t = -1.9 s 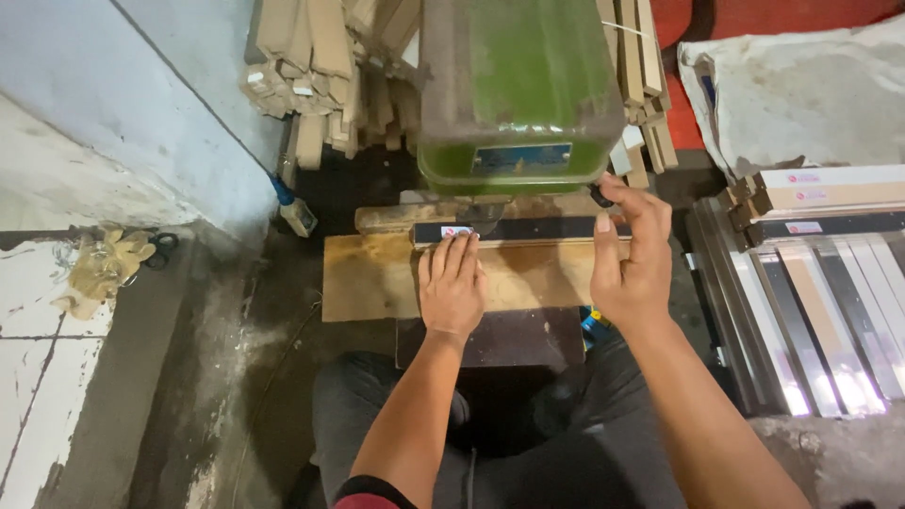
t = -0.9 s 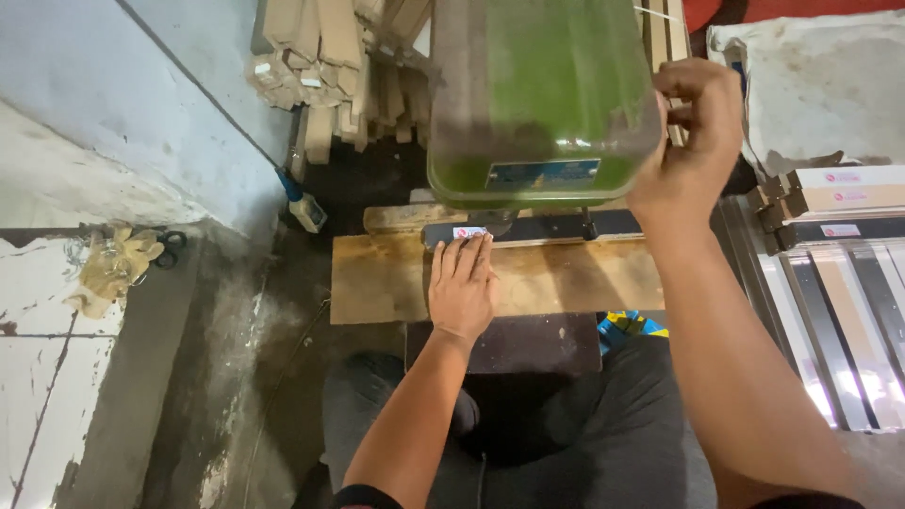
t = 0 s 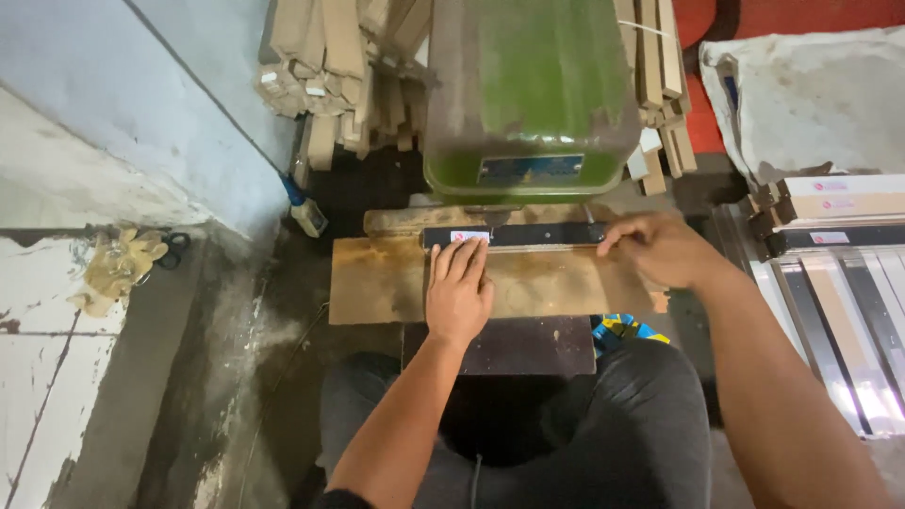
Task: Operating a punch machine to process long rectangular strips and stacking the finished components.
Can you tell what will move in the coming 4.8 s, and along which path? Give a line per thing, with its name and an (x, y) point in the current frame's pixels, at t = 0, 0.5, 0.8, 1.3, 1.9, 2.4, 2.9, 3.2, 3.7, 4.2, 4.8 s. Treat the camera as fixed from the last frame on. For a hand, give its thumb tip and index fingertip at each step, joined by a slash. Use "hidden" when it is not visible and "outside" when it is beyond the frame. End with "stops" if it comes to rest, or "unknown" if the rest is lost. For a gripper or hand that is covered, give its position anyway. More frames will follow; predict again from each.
stack of long black-faced wooden strips with a label: (552, 235) (552, 235) (593, 237) (603, 233) (600, 230) (595, 230) (598, 228) (599, 231) (601, 236) (594, 239) (601, 229)
machine feed lever with black knobs: (595, 229) (595, 229) (595, 229) (595, 229) (595, 229) (597, 226) (591, 224) (602, 180) (613, 201) (611, 199) (607, 179)
left hand: (481, 272)/(484, 241) (419, 242)/(420, 248) (458, 247)/(464, 253) (471, 239)/(480, 243) (470, 240)/(473, 249) stops
right hand: (622, 238)/(604, 248) (678, 231)/(676, 232) (726, 231)/(724, 232) (729, 232)/(735, 233) (607, 223)/(600, 218) (550, 179)/(547, 175) (591, 89)/(598, 59) (628, 175)/(631, 124) (620, 236)/(615, 201) (610, 226)/(614, 198) (632, 125)/(638, 124)

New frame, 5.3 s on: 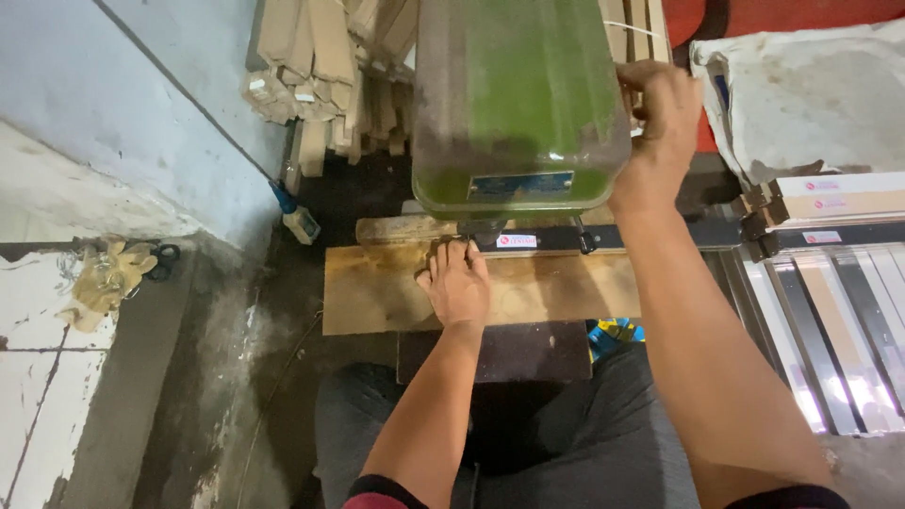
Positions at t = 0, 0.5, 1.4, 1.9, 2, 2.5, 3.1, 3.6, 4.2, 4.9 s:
stack of long black-faced wooden strips with a label: (601, 238) (603, 242) (532, 264) (433, 254) stops
machine feed lever with black knobs: (587, 239) (595, 217) (586, 235) (586, 235) (586, 235) (586, 235) (576, 235) (590, 222) (614, 200) (610, 213)
left hand: (469, 249)/(469, 258) (471, 249)/(468, 258) (403, 270)/(403, 268) (303, 276)/(301, 274) (303, 272)/(302, 269) (362, 268)/(340, 255) (472, 275)/(469, 245) (469, 275)/(469, 245) (472, 275)/(469, 246) (476, 278)/(474, 246)
right hand: (615, 94)/(608, 83) (591, 202)/(578, 195) (671, 279)/(670, 272) (559, 252)/(562, 245) (559, 251)/(563, 245) (572, 256)/(569, 247) (573, 240)/(571, 261) (562, 79)/(554, 92) (636, 179)/(630, 144) (620, 246)/(612, 214)

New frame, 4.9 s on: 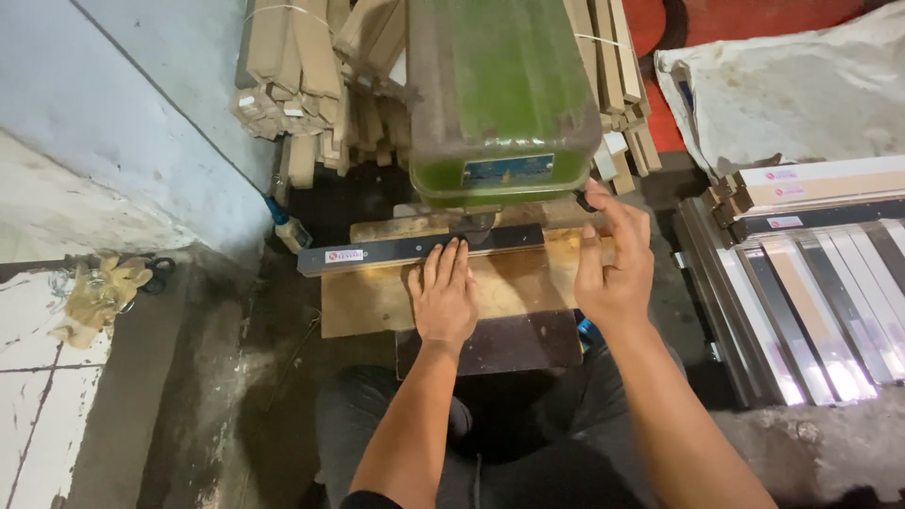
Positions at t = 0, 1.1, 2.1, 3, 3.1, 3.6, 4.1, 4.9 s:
stack of long black-faced wooden strips with a label: (421, 250) (427, 248) (424, 246) (378, 254) (378, 255) stops
machine feed lever with black knobs: (585, 198) (565, 223) (572, 227) (572, 227) (572, 227) (572, 227) (589, 217) (548, 221)
left hand: (466, 273)/(464, 243) (468, 275)/(464, 243) (347, 261)/(326, 253) (265, 272)/(235, 272) (291, 261)/(251, 255) (471, 272)/(461, 244) (463, 272)/(460, 243) (463, 277)/(460, 245)
right hand: (596, 227)/(587, 198) (576, 97)/(586, 86) (546, 245)/(547, 248) (494, 247)/(495, 244) (497, 250)/(498, 244) (584, 233)/(561, 253) (534, 180)/(526, 204) (602, 152)/(597, 103)

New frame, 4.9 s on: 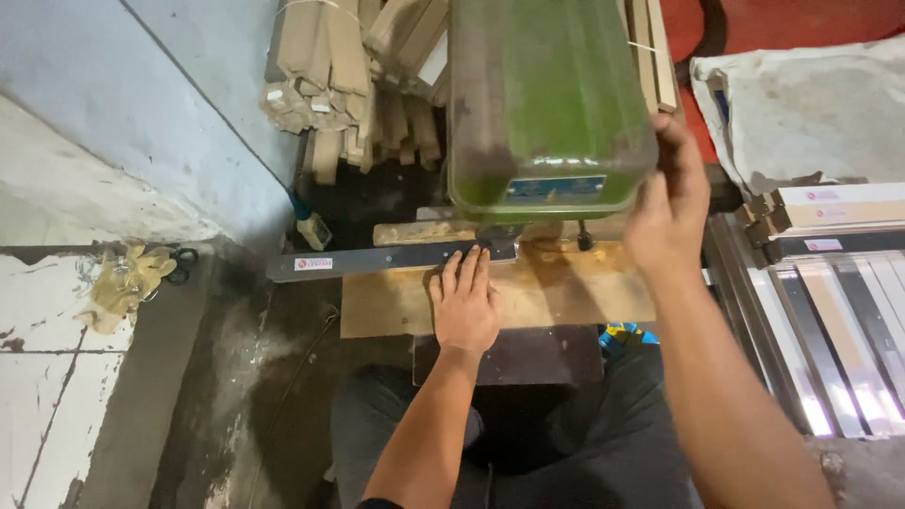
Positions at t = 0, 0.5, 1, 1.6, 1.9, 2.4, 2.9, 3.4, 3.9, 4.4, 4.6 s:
stack of long black-faced wooden strips with a label: (394, 259) (394, 259) (395, 258) (397, 258) (399, 256) (397, 258) (397, 255) (404, 267) (556, 275) (577, 251) (577, 252)
machine feed lever with black knobs: (584, 238) (626, 216) (625, 217) (579, 228) (593, 241) (598, 227) (602, 240) stops
left hand: (486, 286)/(485, 253) (490, 286)/(489, 251) (491, 287)/(489, 251) (492, 284)/(489, 250) (493, 284)/(488, 250) (491, 284)/(490, 253) (411, 260)/(401, 238) (301, 280)/(289, 287) (448, 297)/(435, 267) (479, 268)/(467, 240) (483, 263)/(472, 241)
right hand: (649, 170)/(648, 120) (631, 250)/(632, 217) (630, 249)/(631, 218) (654, 171)/(660, 153) (643, 124)/(645, 120) (623, 153)/(624, 137) (564, 269)/(559, 268) (525, 268)/(528, 262) (683, 268)/(684, 267) (698, 249)/(700, 248) (702, 250)/(705, 249)

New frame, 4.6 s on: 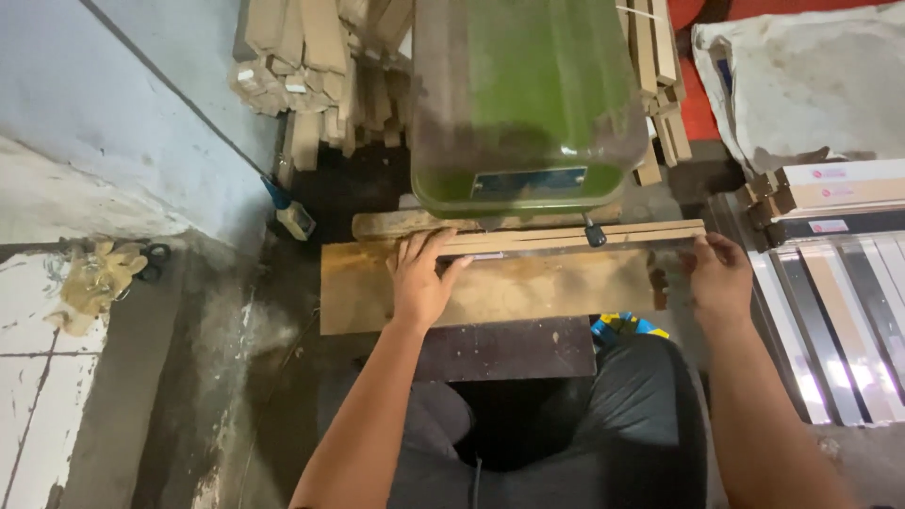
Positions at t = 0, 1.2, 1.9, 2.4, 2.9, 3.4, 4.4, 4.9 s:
stack of long black-faced wooden strips with a label: (568, 242) (567, 241) (564, 239) (564, 232) (567, 228) (568, 233) (411, 257) (404, 253)
machine feed lever with black knobs: (594, 233) (629, 215) (594, 235) (594, 235) (627, 214) (600, 235) (591, 234) (591, 234)
left hand: (467, 257)/(457, 232) (464, 259)/(457, 234) (459, 256)/(450, 231) (455, 252)/(449, 232) (451, 253)/(452, 233) (453, 253)/(452, 234) (307, 273)/(293, 248) (482, 261)/(468, 232)
right hand: (701, 237)/(705, 235) (586, 220)/(595, 248) (562, 264)/(560, 232) (600, 234)/(593, 238) (570, 217)/(575, 201) (622, 229)/(594, 239) (519, 269)/(525, 242) (508, 260)/(533, 230)

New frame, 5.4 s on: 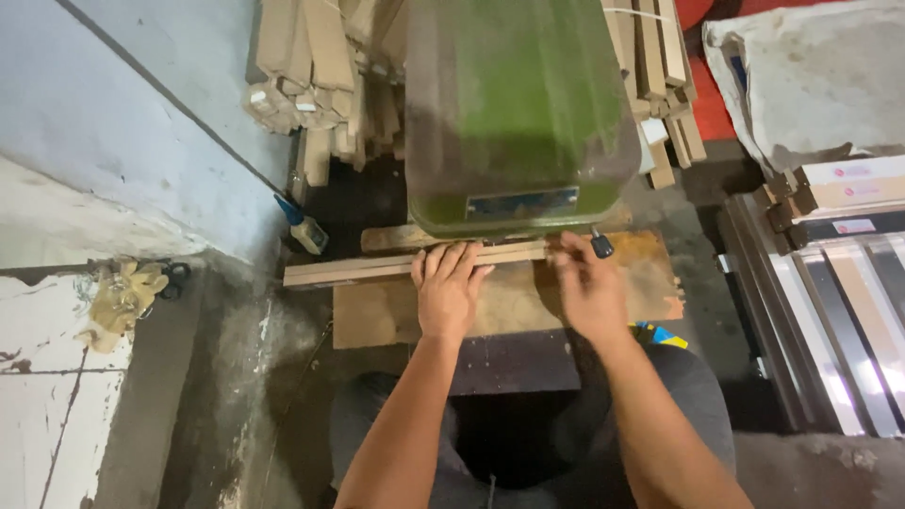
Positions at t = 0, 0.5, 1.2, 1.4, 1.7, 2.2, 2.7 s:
right hand: (554, 257)/(560, 240) (582, 224)/(588, 238) (609, 241)/(599, 264) (606, 245)/(599, 271) (588, 239)/(596, 261) (568, 193)/(576, 206) (640, 259)/(614, 278)

